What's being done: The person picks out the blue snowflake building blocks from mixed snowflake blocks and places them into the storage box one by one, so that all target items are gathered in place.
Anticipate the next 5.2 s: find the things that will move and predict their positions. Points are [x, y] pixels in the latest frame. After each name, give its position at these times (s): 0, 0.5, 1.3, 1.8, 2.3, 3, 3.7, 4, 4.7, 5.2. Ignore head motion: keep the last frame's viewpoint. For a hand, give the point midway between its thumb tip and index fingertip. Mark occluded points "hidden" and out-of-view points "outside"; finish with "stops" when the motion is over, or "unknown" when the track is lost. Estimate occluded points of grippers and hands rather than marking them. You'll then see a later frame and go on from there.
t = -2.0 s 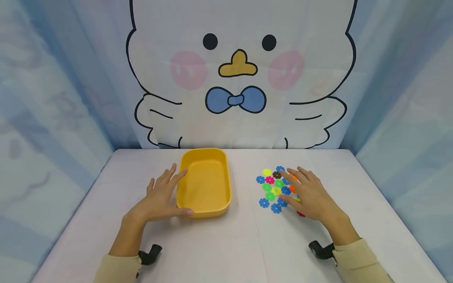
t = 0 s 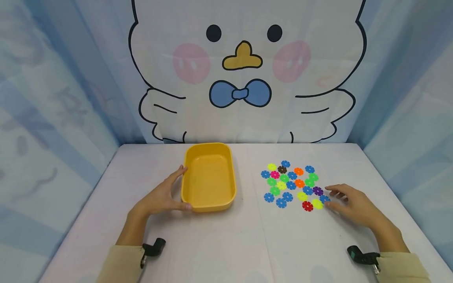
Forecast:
blue snowflake block: [324, 200] [324, 200] [325, 200] [327, 200] [329, 200] [317, 189] [302, 170] [294, 165] [268, 158] [254, 153]
left hand: [192, 186] [192, 184] [194, 186] [192, 187] [193, 187] [198, 182] stops
right hand: [325, 197] [324, 202] [324, 200] [325, 200] [324, 202] [313, 190] [300, 173] [293, 167] [265, 161] [252, 155]

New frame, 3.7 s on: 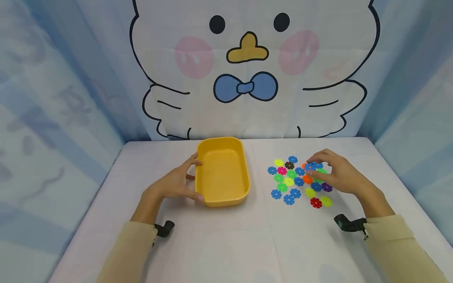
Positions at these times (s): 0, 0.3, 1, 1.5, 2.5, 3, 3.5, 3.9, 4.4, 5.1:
blue snowflake block: [311, 167] [303, 161] [274, 154] [260, 149] [230, 149] [217, 148] [208, 144] [208, 149] [210, 153] [208, 158]
right hand: [308, 169] [301, 164] [272, 157] [258, 151] [229, 151] [216, 150] [208, 145] [208, 150] [210, 153] [208, 159]

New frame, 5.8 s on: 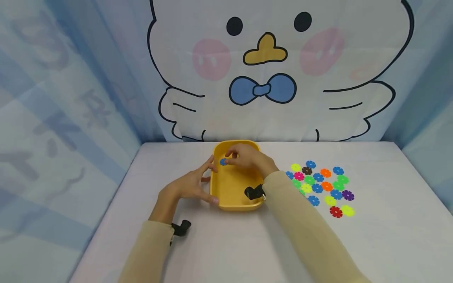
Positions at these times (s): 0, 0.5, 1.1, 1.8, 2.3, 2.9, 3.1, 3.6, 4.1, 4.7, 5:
right hand: [227, 159] [237, 157] [261, 157] [286, 152] [304, 153] [321, 156] [327, 158] [341, 163] [349, 167] [347, 169] [344, 171]

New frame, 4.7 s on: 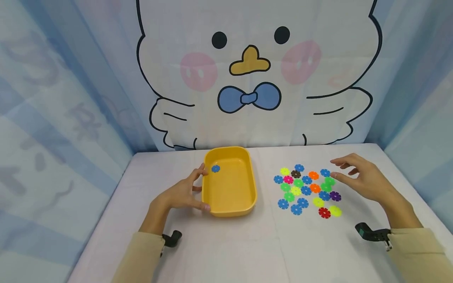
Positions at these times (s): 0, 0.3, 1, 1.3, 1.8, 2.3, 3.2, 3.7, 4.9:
blue snowflake block: [325, 173] [325, 173] [325, 173] [325, 173] [326, 170] [327, 171] [327, 171] [320, 168] [291, 160]
right hand: [332, 170] [329, 172] [327, 170] [322, 169] [323, 170] [324, 170] [323, 171] [317, 168] [288, 162]

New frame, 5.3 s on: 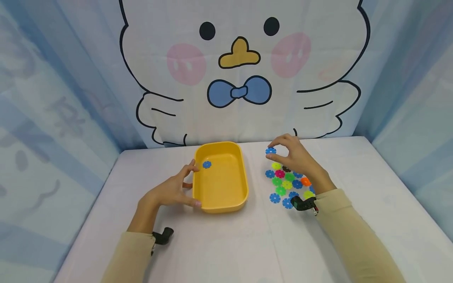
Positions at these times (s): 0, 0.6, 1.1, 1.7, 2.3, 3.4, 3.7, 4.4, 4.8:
blue snowflake block: [270, 151] [253, 152] [242, 148] [228, 151] [212, 155] [208, 165] [208, 170] [208, 173] [207, 173]
right hand: [268, 153] [251, 155] [240, 151] [226, 153] [212, 156] [207, 167] [207, 172] stops

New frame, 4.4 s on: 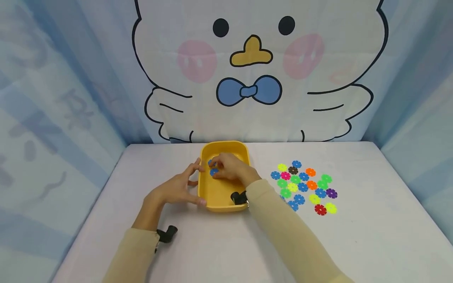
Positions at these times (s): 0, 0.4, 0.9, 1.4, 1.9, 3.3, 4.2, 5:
right hand: [212, 172] [214, 169] [217, 162] [232, 163] [263, 167] [311, 173] [321, 189] [319, 194]

